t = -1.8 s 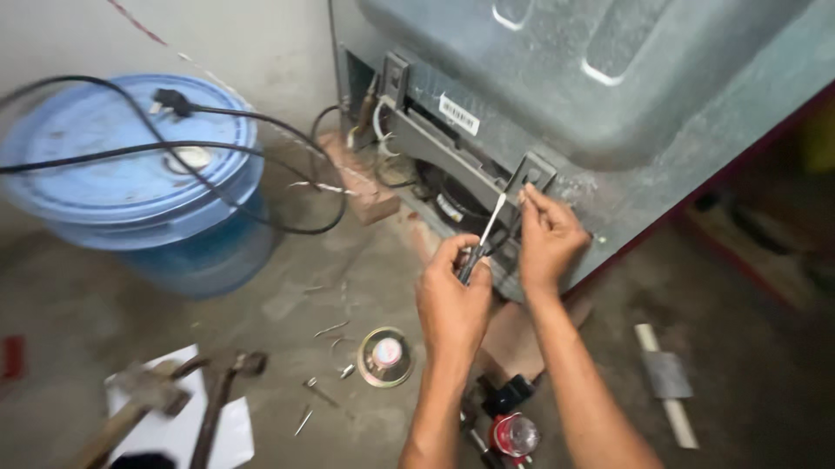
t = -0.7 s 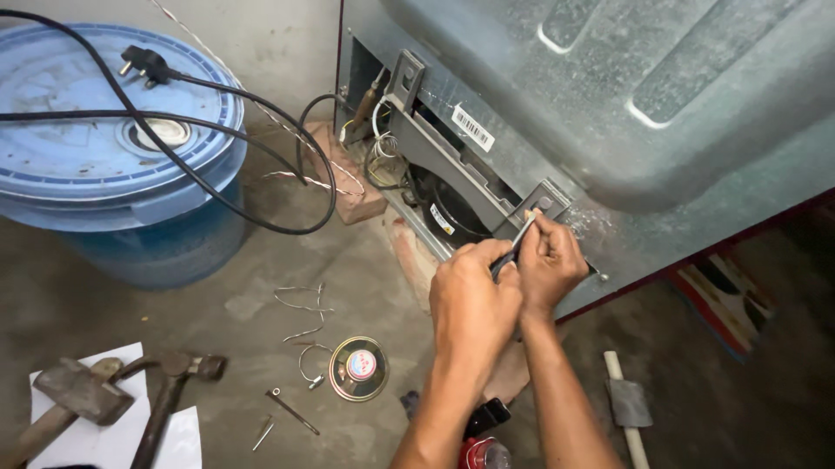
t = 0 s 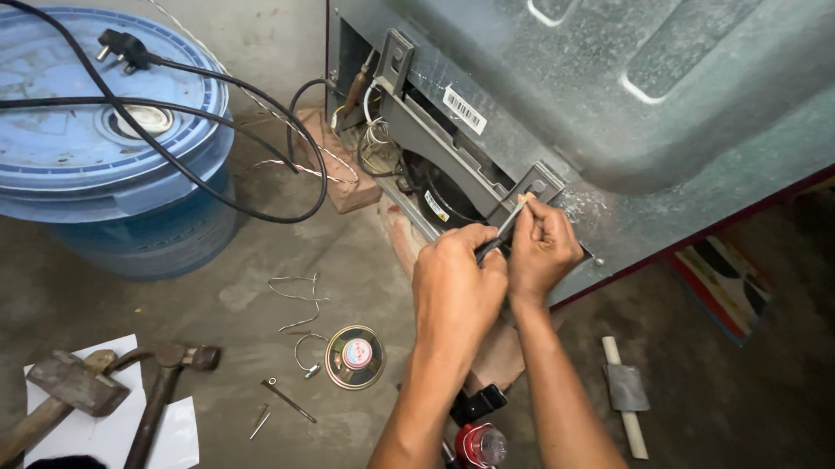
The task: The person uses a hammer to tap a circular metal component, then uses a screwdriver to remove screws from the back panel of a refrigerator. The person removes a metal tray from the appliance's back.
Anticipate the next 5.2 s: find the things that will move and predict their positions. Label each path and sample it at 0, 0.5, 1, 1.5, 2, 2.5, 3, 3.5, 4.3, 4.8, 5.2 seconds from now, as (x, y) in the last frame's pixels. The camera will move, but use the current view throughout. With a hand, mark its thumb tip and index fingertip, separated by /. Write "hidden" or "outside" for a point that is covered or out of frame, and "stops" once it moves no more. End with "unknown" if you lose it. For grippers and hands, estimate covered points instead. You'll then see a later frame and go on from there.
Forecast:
black-handled screwdriver: (497, 238) (488, 240) (479, 254) (548, 298) (565, 295) (581, 303) (574, 302) (575, 302) (563, 304) (581, 299) (571, 310)
small brass screw: (527, 197) (526, 198) (528, 214) (662, 264) (675, 266) (676, 264) (671, 262) (665, 260) (664, 258) (641, 254) hidden
left hand: (491, 248)/(491, 227) (493, 243)/(494, 238) (480, 263)/(481, 254) (549, 305)/(547, 292) (566, 308)/(565, 298) (578, 328)/(579, 322) (568, 340)/(578, 317) (573, 330)/(579, 310) (568, 308)/(562, 294) (576, 319)/(575, 305) (573, 319)/(563, 310)
right hand: (526, 202)/(529, 201) (525, 204)/(529, 202) (527, 215)/(535, 217) (646, 259)/(652, 258) (664, 263)/(662, 255) (665, 259)/(664, 249) (661, 259)/(659, 247) (654, 256)/(658, 242) (653, 255)/(654, 239) (637, 253)/(634, 242) (625, 265)/(624, 246)

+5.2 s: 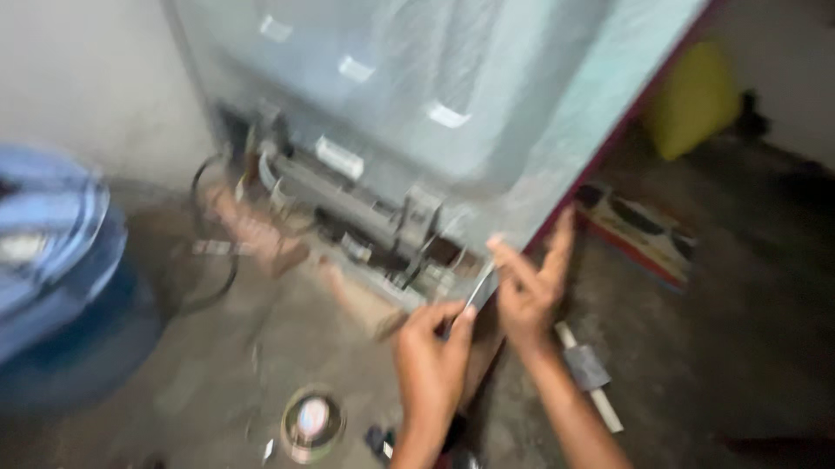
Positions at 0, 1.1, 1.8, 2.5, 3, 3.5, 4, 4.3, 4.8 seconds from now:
black-handled screwdriver: (466, 307) (469, 318) (454, 323) (453, 318) (454, 325) (452, 318) (462, 322) (461, 318) (458, 313)
left hand: (467, 315)/(461, 309) (470, 323)/(463, 315) (458, 325)/(450, 316) (451, 324)/(450, 321) (446, 321)/(453, 318) (451, 325)/(449, 320) (465, 330)/(461, 320) (461, 322)/(457, 318) (459, 319)/(454, 314)
right hand: (502, 260)/(495, 245) (487, 271)/(485, 256) (477, 277)/(478, 261) (498, 277)/(493, 260) stops

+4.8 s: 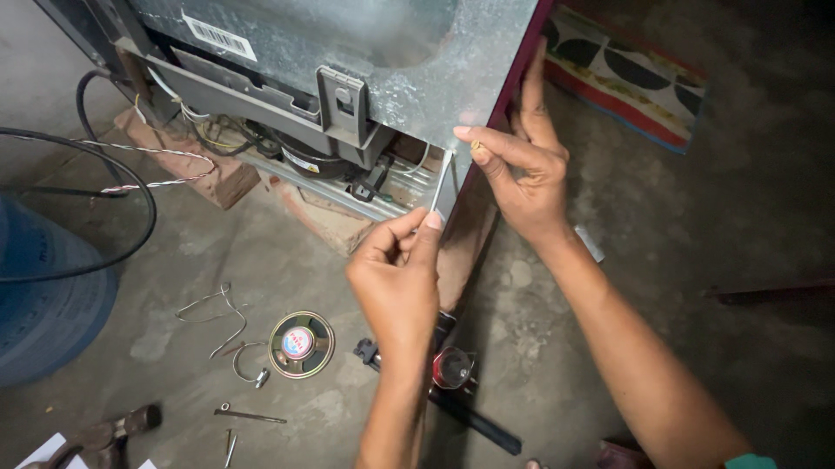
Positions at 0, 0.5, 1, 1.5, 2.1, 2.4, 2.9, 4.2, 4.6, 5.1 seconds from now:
black-handled screwdriver: (432, 212) (434, 220) (434, 224) (434, 215) (436, 218) (436, 209) (438, 223) (313, 175) (330, 146) (344, 164)
small brass screw: (476, 146) (475, 147) (475, 144) (476, 144) (477, 144) (476, 142) (476, 136) (372, 173) (344, 138) (347, 147)
left hand: (433, 220)/(428, 214) (434, 227)/(428, 218) (439, 231)/(425, 208) (436, 242)/(436, 213) (441, 224)/(433, 213) (441, 233)/(435, 213) (425, 216)/(441, 208) (322, 207)/(306, 175) (330, 189)/(328, 145) (341, 168)/(352, 152)
right hand: (468, 149)/(459, 131) (467, 150)/(460, 130) (468, 149)/(460, 131) (469, 149)/(461, 132) (469, 147)/(461, 130) (468, 146)/(461, 129) (470, 139)/(462, 123) (381, 171)/(380, 162) (349, 140)/(354, 139) (356, 154)/(358, 148)

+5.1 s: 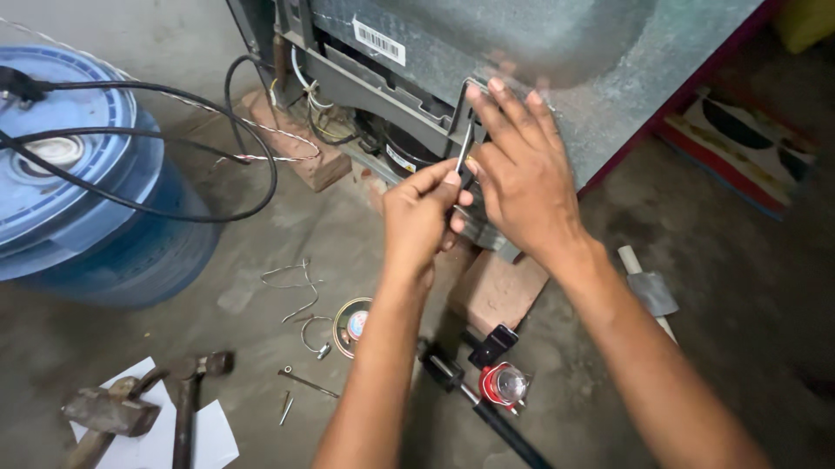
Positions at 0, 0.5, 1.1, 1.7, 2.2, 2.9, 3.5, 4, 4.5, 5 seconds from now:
black-handled screwdriver: (457, 173) (411, 163) (424, 159) hidden hidden (424, 142) (445, 139) (447, 133) (448, 134) (443, 124)
left hand: (454, 177)/(465, 163) (407, 195)/(407, 162) (425, 189)/(427, 173) (430, 138)/(423, 132) (429, 156)/(426, 151) (420, 153)/(417, 136) (444, 151)/(442, 140) (444, 147)/(445, 145) (446, 139)/(450, 141) (442, 126)/(442, 124)
right hand: (476, 167)/(480, 161) (477, 166)/(477, 157) (470, 170)/(467, 161) (471, 166)/(463, 154) (472, 169)/(465, 156) (473, 174)/(468, 159) (476, 171)/(471, 154) stops

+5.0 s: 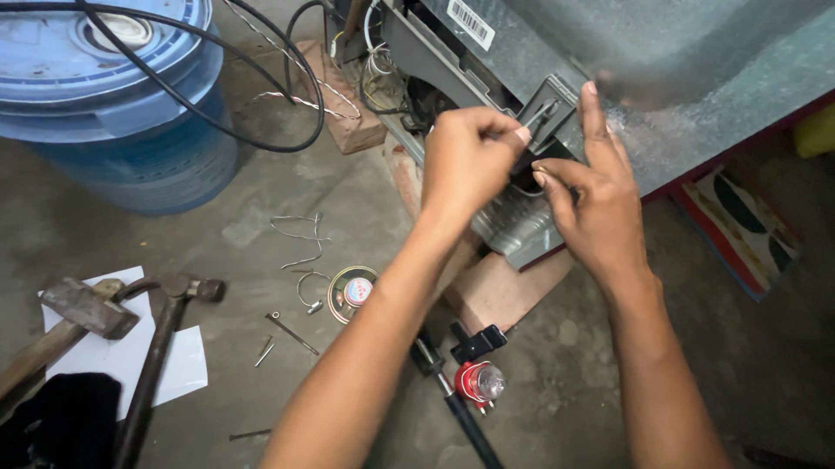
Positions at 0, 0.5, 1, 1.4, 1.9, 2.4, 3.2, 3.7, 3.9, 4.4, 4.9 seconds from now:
black-handled screwdriver: (523, 129) (525, 132) (544, 115) (539, 115) (547, 114) (535, 143) (545, 119) (518, 136) stops
small brass screw: (539, 169) (547, 159) (544, 155) (541, 152) (542, 155) (542, 158) (546, 163) stops
left hand: (523, 130)/(521, 129) (526, 139)/(522, 135) (534, 156)/(535, 140) (523, 150)/(523, 139) (535, 150)/(534, 136) (534, 155)/(532, 140) (537, 152)/(527, 143) (522, 135)/(519, 135) (507, 153)/(517, 152) (509, 152)/(518, 146) (519, 141)/(525, 140)
right hand: (543, 182)/(541, 161) (549, 169)/(553, 154) (558, 171)/(550, 152) (547, 161)/(548, 154) (550, 169)/(545, 157) (545, 169)/(544, 154) stops

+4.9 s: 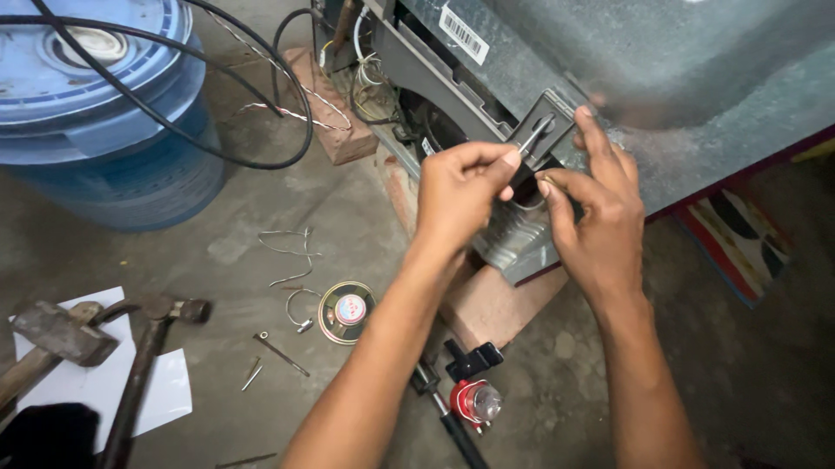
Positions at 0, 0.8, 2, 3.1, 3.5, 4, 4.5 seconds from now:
black-handled screwdriver: (517, 154) (509, 179) (515, 184) (522, 140) (517, 180) (508, 135) (522, 130)
small brass screw: (543, 177) (543, 179) (543, 178) (547, 177) (546, 176) (555, 167) (594, 166)
left hand: (515, 154)/(522, 152) (493, 165)/(513, 164) (497, 175)/(520, 166) (507, 170)/(512, 146) (506, 172)/(527, 170) (503, 151)/(502, 142) (506, 163)/(509, 155)
right hand: (544, 189)/(547, 175) (545, 191)/(544, 175) (545, 188)/(544, 174) (545, 187)/(546, 170) (545, 186)/(543, 172) (558, 178)/(554, 164) (574, 148)/(587, 116)

